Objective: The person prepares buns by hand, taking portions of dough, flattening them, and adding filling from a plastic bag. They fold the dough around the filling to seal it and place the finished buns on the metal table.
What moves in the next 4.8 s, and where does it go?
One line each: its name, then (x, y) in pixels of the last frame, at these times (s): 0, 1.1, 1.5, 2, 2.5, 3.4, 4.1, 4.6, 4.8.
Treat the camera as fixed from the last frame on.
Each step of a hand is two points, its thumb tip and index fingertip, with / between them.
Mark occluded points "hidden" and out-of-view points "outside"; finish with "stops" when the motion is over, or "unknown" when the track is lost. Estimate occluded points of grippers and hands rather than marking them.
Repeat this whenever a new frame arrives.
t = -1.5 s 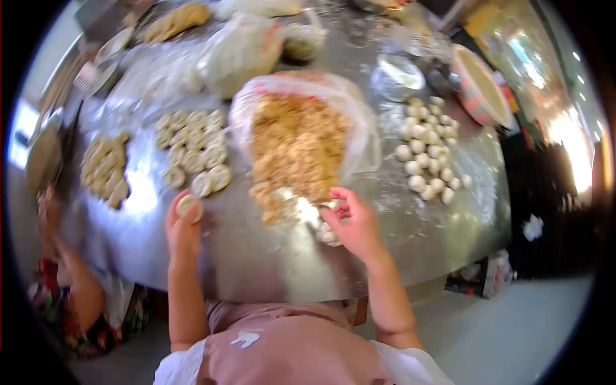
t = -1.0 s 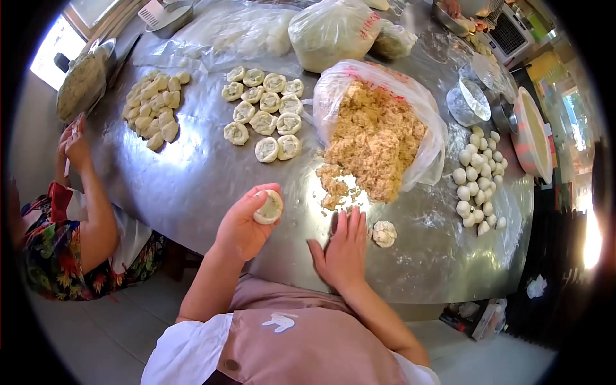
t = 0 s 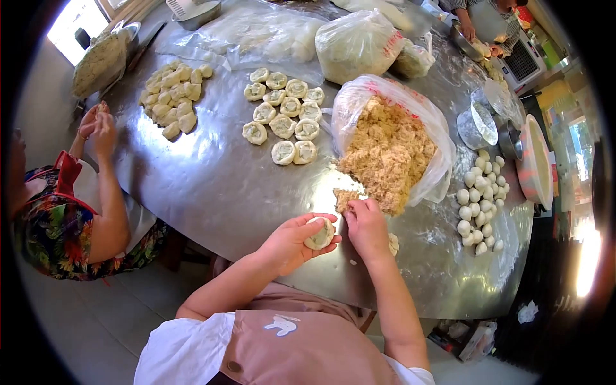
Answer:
round dough wrapper bun: (319, 233) (344, 215) (340, 213) (338, 213) (345, 226) (368, 222) hidden hidden hidden
left hand: (321, 219)/(334, 220) (350, 212)/(356, 200) (339, 202)/(349, 194) (339, 202)/(348, 197) (347, 220)/(357, 207) (360, 224)/(366, 201) (332, 222)/(336, 186) (365, 297)/(368, 233) (351, 281)/(366, 236)
right hand: (345, 215)/(350, 202) (358, 222)/(361, 211) (343, 229)/(361, 202) (371, 211)/(384, 195) (325, 242)/(355, 201) (392, 204)/(375, 192) (361, 219)/(350, 224) (353, 213)/(371, 189) (334, 234)/(357, 200)

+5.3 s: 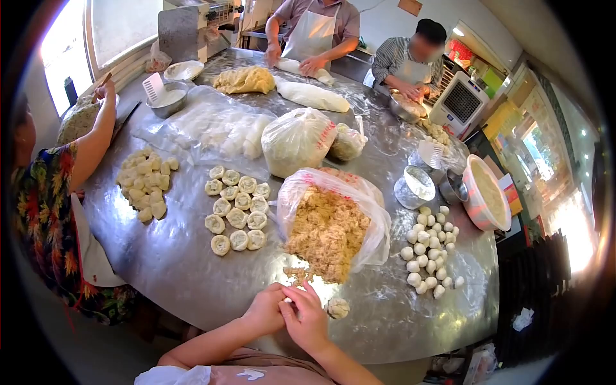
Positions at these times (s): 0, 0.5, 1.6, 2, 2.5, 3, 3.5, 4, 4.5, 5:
round dough wrapper bun: (288, 300) (292, 337) (279, 314) (283, 310) (292, 291) (316, 285) (405, 267) (464, 246) stops
lump of dough scraps: (338, 308) hidden (395, 292) (365, 291) stops
left hand: (293, 309)/(295, 300) (301, 339)/(293, 344) (283, 288)/(292, 303) (292, 299)/(299, 289) (251, 267)/(290, 271) (292, 284)/(294, 270) (251, 300)/(246, 279) unknown
right hand: (283, 302)/(288, 289) (325, 304)/(326, 305) (393, 295)/(398, 288) (366, 294)/(375, 281) (281, 296)/(289, 281) (342, 288)/(331, 289) (448, 277)/(445, 272) (352, 312)/(356, 313) (349, 301)/(353, 303) (341, 300)/(346, 297)

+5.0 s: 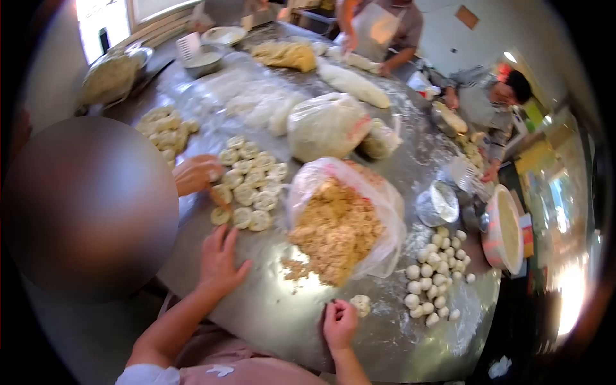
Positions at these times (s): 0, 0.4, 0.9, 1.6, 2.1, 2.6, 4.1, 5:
round dough wrapper bun: (220, 216) (220, 216) (226, 220) (229, 229) (273, 252) (284, 263) (284, 265) hidden
pinch of brown filling: hidden hidden hidden (303, 282) (312, 275) (295, 263) (282, 263) hidden
left hand: (247, 262)/(235, 232) (232, 232)/(210, 209) (229, 223)/(216, 207) (233, 226)/(227, 211) (282, 257)/(280, 243) (285, 252)/(295, 244) (283, 262)/(294, 253) (295, 277)/(311, 275)
right hand: (332, 305)/(338, 304) (325, 280)/(339, 279) (331, 276)/(342, 281) (296, 277)/(306, 275) (309, 276)/(315, 273) (288, 264)/(296, 259) (295, 274)/(305, 270) (292, 283)/(294, 268)

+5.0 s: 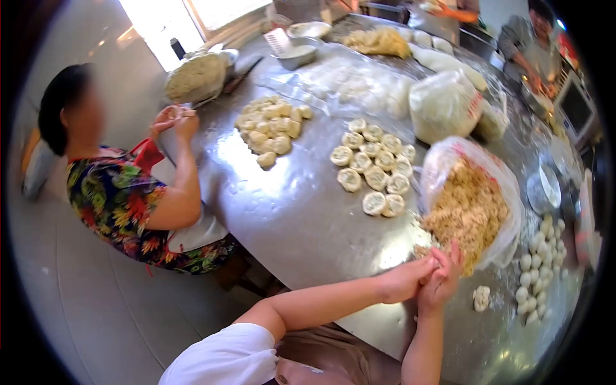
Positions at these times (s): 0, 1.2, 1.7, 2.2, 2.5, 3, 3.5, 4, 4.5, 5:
left hand: (434, 264)/(448, 263) (429, 261)/(428, 221) (443, 283)/(455, 263) (416, 234)/(423, 245) (421, 246)/(434, 230) (424, 249)/(437, 223) (425, 252)/(441, 246) (426, 245)/(441, 243) (430, 258)/(438, 265) (428, 245)/(438, 251)
right hand: (439, 269)/(436, 254) (440, 257)/(437, 250) (469, 280)/(462, 241) (430, 261)/(438, 240) (437, 265)/(424, 247) (440, 267)/(417, 259) (437, 263)/(412, 262) (440, 264)/(418, 253) (444, 264)/(420, 251) (439, 261)/(409, 262)

